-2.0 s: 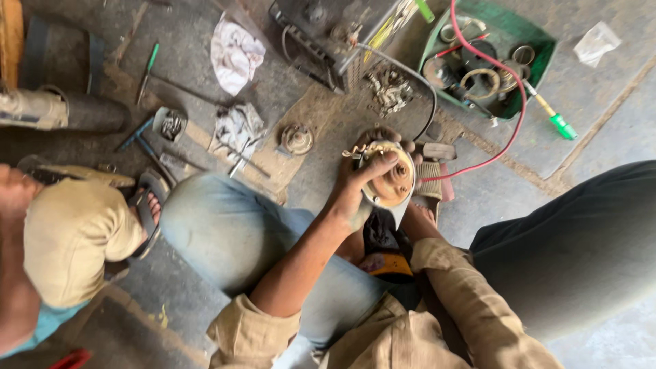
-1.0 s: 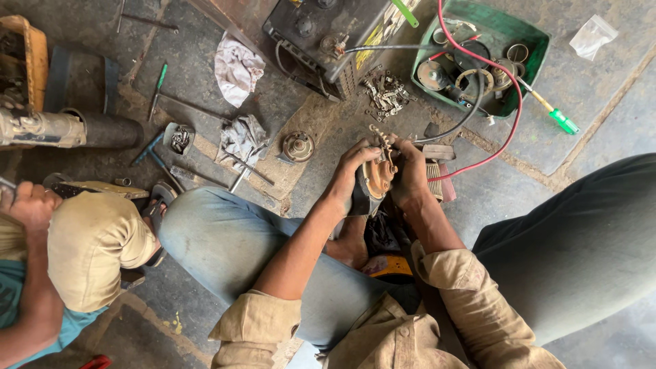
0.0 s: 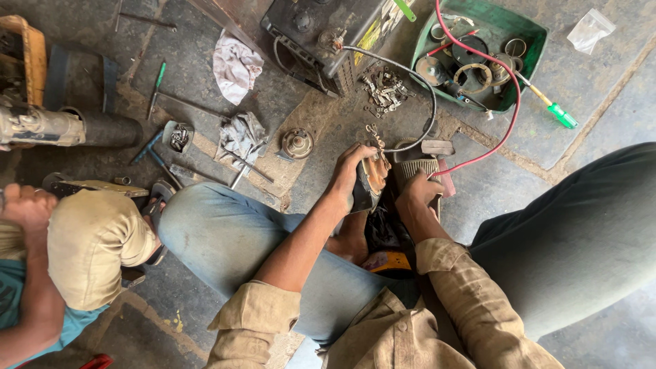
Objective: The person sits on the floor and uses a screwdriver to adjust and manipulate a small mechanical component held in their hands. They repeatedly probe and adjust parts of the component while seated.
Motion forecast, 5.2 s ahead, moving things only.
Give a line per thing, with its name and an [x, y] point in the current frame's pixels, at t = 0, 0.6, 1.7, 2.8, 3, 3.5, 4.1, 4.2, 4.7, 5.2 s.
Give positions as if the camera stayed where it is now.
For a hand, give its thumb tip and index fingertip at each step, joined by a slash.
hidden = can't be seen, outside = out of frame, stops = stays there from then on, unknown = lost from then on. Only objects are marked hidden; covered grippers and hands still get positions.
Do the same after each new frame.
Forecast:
red cable: [517, 88] [518, 90] [518, 99] [511, 104] [517, 101] [511, 102] [513, 103] [514, 103] [510, 89] [510, 89]
right hand: [422, 161]/[431, 175] [420, 156]/[420, 173] [394, 148]/[399, 150] [389, 151]/[396, 152] [387, 151]/[391, 155] [389, 151]/[395, 154] [385, 150]/[392, 152] [387, 148]/[390, 152] [413, 152]/[429, 172] [387, 194]/[391, 194]

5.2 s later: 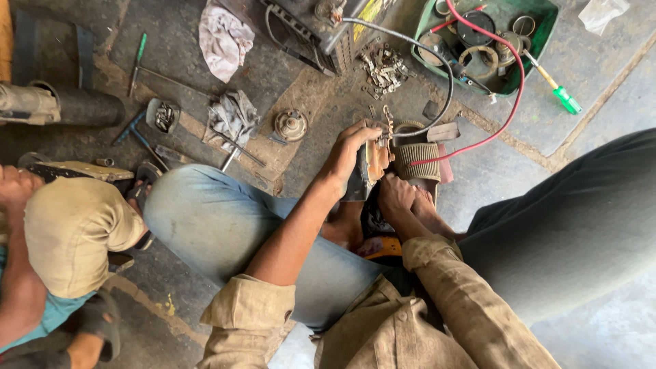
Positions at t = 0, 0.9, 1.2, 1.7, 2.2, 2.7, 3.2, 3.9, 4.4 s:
round copper-coloured metal horn: [373, 162] [377, 163] [381, 164] [383, 164] [387, 166] [383, 168] [380, 171] stops
left hand: [375, 130]/[380, 134] [381, 132]/[388, 137] [388, 132]/[394, 139] [387, 134]/[393, 140] [395, 135]/[398, 142] [390, 137]/[398, 141] [388, 140]/[394, 144] stops
right hand: [383, 179]/[388, 179] [389, 176]/[392, 174] [389, 183]/[391, 189] [388, 180]/[393, 187] [389, 188]/[398, 188] [382, 176]/[389, 178] [407, 192]/[418, 182] [427, 200]/[416, 180] [424, 197]/[415, 183]

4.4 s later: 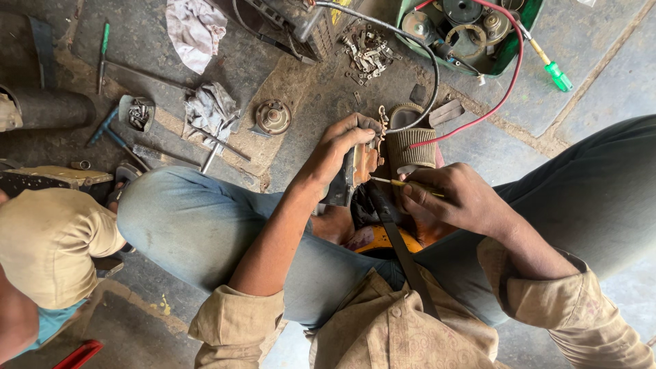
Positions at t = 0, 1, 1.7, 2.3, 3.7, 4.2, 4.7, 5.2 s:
small yellow screwdriver: [408, 186] [408, 192] [404, 191] [401, 192] hidden [413, 146] [435, 144] [409, 127]
right hand: [413, 191]/[403, 175] [407, 201]/[402, 180] [402, 203]/[401, 182] [409, 200]/[407, 180] [416, 127]/[422, 140] [429, 115]/[425, 119] [455, 111]/[441, 120] [398, 120]/[401, 119]

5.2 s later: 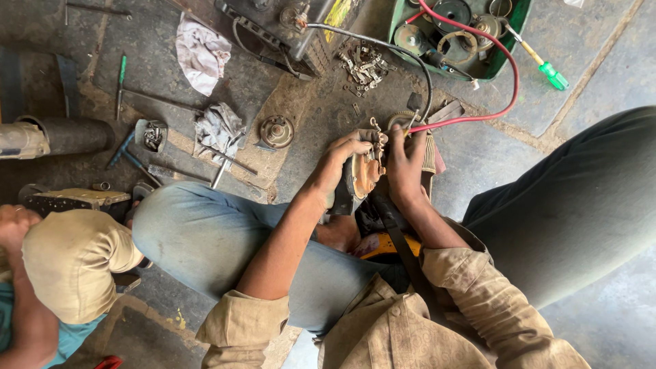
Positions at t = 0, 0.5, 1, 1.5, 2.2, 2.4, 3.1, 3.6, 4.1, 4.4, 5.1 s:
red cable: [511, 62] [512, 63] [507, 61] [507, 63] [515, 67] [519, 69] [518, 74] [513, 74] [528, 67] [523, 68] [518, 68]
black cable: [419, 62] [419, 60] [428, 53] [431, 54] [419, 56] stops
left hand: [365, 144]/[381, 140] [365, 143]/[379, 143] [361, 142]/[379, 136] [362, 140]/[381, 135] [358, 138]/[371, 136] [357, 137]/[370, 135] [356, 133]/[368, 134] [357, 135]/[368, 139] stops
right hand: [394, 127]/[398, 126] [390, 128]/[398, 119] [399, 122]/[401, 126] [399, 123]/[402, 123] [387, 135]/[391, 133] [378, 138]/[382, 136] [372, 141]/[375, 139] [371, 140]/[374, 139] [368, 142]/[371, 139] stops

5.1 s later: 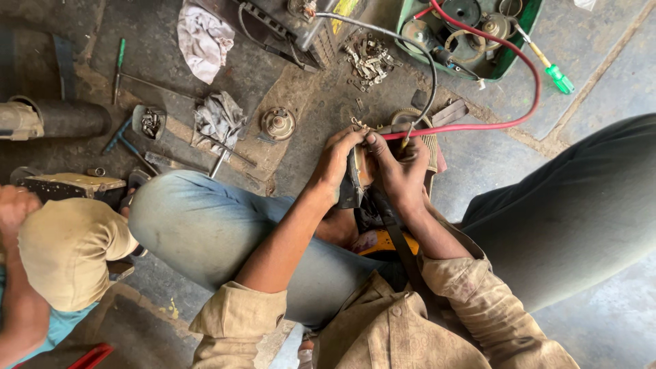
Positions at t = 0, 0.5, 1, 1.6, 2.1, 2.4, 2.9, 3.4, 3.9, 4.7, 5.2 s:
round copper-coloured metal horn: [359, 167] [365, 166] [360, 161] [358, 159] [349, 158] [348, 162] [348, 164] [349, 163] [352, 168] stops
red cable: [534, 70] [504, 53] [502, 45] [510, 49] [523, 51] stops
small yellow screwdriver: [405, 142] [421, 141] [418, 126] [423, 129] [399, 156] [398, 176] [394, 179] [393, 178] [391, 182] [386, 189] [399, 178]
left hand: [359, 133]/[369, 137] [367, 134]/[372, 144] [360, 128]/[377, 128] [356, 128]/[376, 125] [348, 127]/[365, 126] [348, 130]/[366, 128] [351, 131]/[366, 132] [354, 132]/[368, 133] [355, 137]/[370, 138] [363, 144]/[371, 148] [361, 137]/[372, 140]
right hand: [371, 138]/[373, 136] [427, 110]/[418, 123] [409, 110]/[394, 124] [413, 110]/[398, 126] [393, 151]/[390, 143] [401, 191]/[409, 176] [398, 191]/[402, 174] [398, 192]/[403, 173] [399, 190]/[399, 173] [398, 193]/[396, 184] [394, 164]/[397, 173]

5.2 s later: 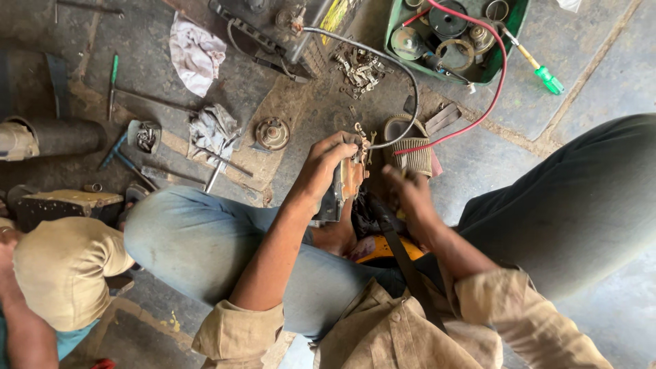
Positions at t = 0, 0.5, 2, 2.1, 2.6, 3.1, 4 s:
red cable: [504, 59] [503, 59] [495, 53] [499, 52] [503, 53] [516, 52] [496, 88]
black cable: [406, 70] [414, 67] [428, 63] [428, 61] [431, 62] [424, 68] [404, 68]
small yellow screwdriver: [394, 184] hidden [425, 134] [421, 137] [420, 137] [426, 148] [404, 158]
left hand: [352, 147]/[363, 149] [354, 148]/[367, 151] [343, 141]/[364, 135] [343, 140]/[362, 135] [342, 141]/[367, 135] [340, 139]/[362, 136] [352, 136]/[363, 140]
right hand: [388, 171]/[391, 179] [405, 141]/[410, 153] [438, 103]/[423, 119] [435, 102]/[422, 122] [433, 102]/[420, 123] [466, 117]/[439, 121] [370, 151]/[372, 150]

